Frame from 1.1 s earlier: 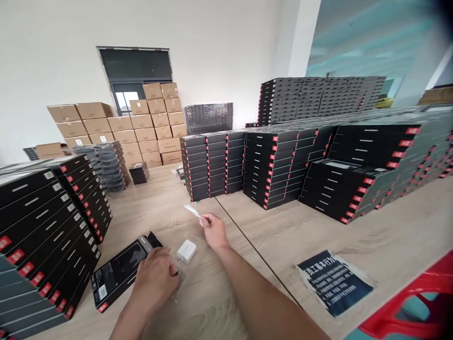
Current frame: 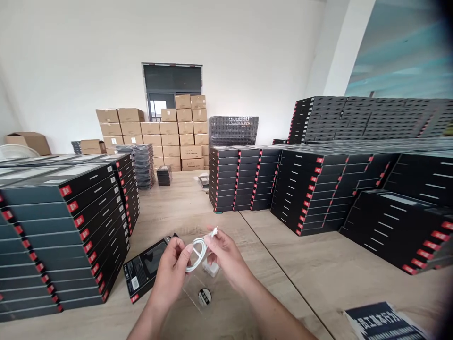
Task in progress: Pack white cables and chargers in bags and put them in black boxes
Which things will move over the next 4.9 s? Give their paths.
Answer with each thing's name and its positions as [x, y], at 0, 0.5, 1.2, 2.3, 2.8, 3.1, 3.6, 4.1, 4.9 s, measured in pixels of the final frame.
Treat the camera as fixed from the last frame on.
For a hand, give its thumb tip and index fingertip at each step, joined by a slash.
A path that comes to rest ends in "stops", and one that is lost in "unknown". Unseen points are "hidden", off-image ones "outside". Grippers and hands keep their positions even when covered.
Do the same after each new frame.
left hand: [193, 244]/[187, 254] [203, 251]/[204, 256] [201, 254]/[202, 257] [196, 249]/[199, 260] [196, 249]/[197, 261] [198, 249]/[198, 256] [202, 251]/[200, 256] [204, 255]/[189, 259] [202, 252]/[198, 251]
right hand: [206, 235]/[204, 227] [212, 229]/[206, 233] [216, 226]/[211, 236] [215, 227]/[212, 236] [215, 226]/[216, 235] [211, 229]/[213, 234] [217, 228]/[217, 232] [209, 233]/[209, 243] [211, 232]/[207, 240]

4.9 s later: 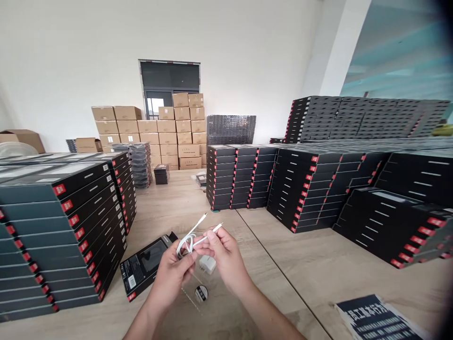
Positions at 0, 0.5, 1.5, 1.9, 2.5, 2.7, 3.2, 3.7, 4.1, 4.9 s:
coiled white cable: [186, 246] [189, 248] [186, 245] [191, 254] [191, 256] [195, 260] [180, 242] [198, 251] [193, 253] [193, 251]
right hand: [208, 229]/[204, 237] [209, 254]/[206, 260] [200, 246]/[194, 240] [199, 254]/[196, 258] [198, 244]/[197, 251] [195, 246]/[194, 253] [215, 233]/[216, 230] [210, 239]/[208, 247] [204, 241]/[201, 248] [196, 244]/[193, 251]

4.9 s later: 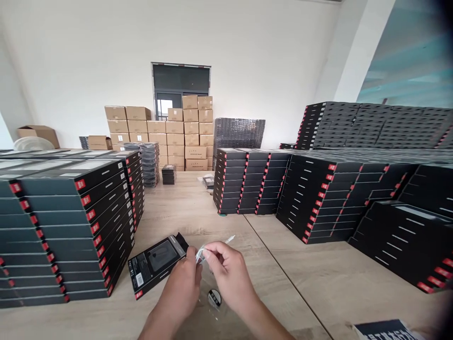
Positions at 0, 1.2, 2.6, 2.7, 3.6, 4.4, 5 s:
coiled white cable: [202, 255] [238, 262] [205, 260] [204, 261] [196, 263] [206, 274] [205, 281]
clear plastic tray: [211, 292] [215, 288] [199, 250] [197, 249] [188, 252] [199, 259] [200, 263]
white charger: hidden [220, 266] [195, 230] [192, 230] [181, 237] [194, 244] [197, 246]
left hand: [200, 264]/[203, 263] [200, 277]/[203, 265] [204, 247]/[197, 253] [202, 246]/[195, 252] [188, 245]/[185, 229] [205, 251]/[200, 233] [203, 257]/[201, 240]
right hand: [206, 248]/[203, 255] [236, 225]/[230, 228] [212, 245]/[210, 233] [210, 248]/[208, 235] [214, 240]/[212, 236] [213, 237]/[213, 237] [210, 242]/[202, 242]

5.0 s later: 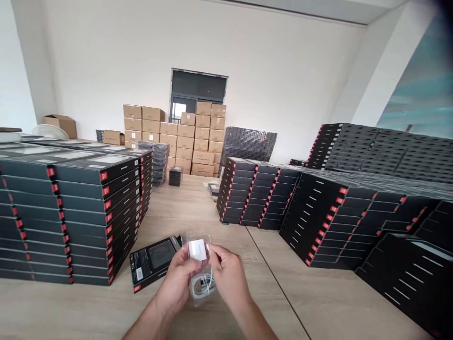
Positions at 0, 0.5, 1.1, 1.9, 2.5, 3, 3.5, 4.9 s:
coiled white cable: [202, 285] [197, 279] [196, 270] [198, 272] [198, 274] [199, 283] [195, 287] [190, 279]
clear plastic tray: [200, 267] [194, 262] [191, 255] [192, 257] [194, 259] [197, 267] [192, 272] [188, 266]
white charger: [197, 249] [192, 246] [186, 242] [187, 243] [190, 245] [194, 250] [190, 253] [184, 247]
left hand: [203, 262]/[202, 244] [199, 257]/[195, 237] [193, 251]/[188, 229] [195, 252]/[191, 233] [197, 254]/[194, 235] [199, 262]/[199, 242] [195, 265]/[196, 247] [187, 261]/[187, 239]
right hand: [211, 248]/[203, 247] [209, 253]/[201, 239] [207, 245]/[208, 244] [207, 246]/[206, 243] [209, 244]/[212, 238] [206, 247]/[203, 243] [204, 254]/[199, 249] [201, 257]/[195, 239]

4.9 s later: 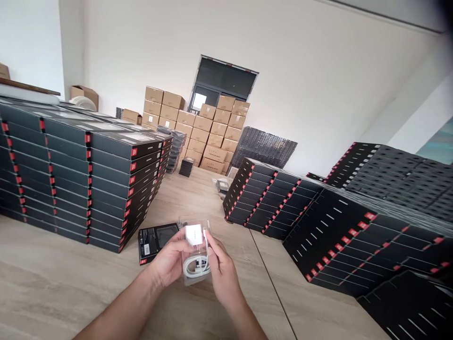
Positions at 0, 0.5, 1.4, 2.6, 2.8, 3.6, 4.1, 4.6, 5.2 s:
coiled white cable: [196, 265] [193, 263] [199, 282] [217, 230] [213, 233] [210, 242] [214, 248] [231, 251] hidden
clear plastic tray: [195, 253] [194, 250] [202, 266] [228, 231] [225, 231] [221, 237] [228, 246] [229, 239] hidden
white charger: [194, 235] [193, 233] [204, 247] [238, 231] [235, 230] [230, 231] [236, 241] [227, 230] [209, 256]
black windowed box: [157, 242] [157, 242] [157, 242] [186, 255] [181, 258] [181, 247] [201, 257] [218, 255] [214, 258]
left hand: [196, 249]/[198, 228] [194, 246]/[197, 228] [200, 261]/[208, 245] [188, 268]/[206, 243] [183, 276]/[203, 252] [187, 256]/[202, 222] [202, 272]/[213, 226] [222, 272]/[201, 219] [205, 245]/[204, 224]
right hand: [209, 248]/[205, 230] [203, 268]/[199, 253] [227, 241]/[222, 229] [249, 242]/[252, 236] [249, 241]/[251, 234] [247, 239]/[245, 229] [232, 257]/[228, 246] [247, 241]/[236, 237] [230, 248]/[230, 250]

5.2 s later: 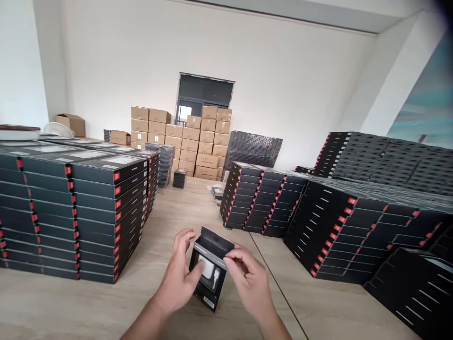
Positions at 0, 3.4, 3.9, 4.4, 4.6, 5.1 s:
black windowed box: hidden outside outside [337, 284] [204, 273] [193, 249]
right hand: [226, 257]/[226, 260] [207, 268]/[204, 273] outside [355, 318]/[350, 289] [212, 312]/[204, 280] [195, 270]/[193, 263]

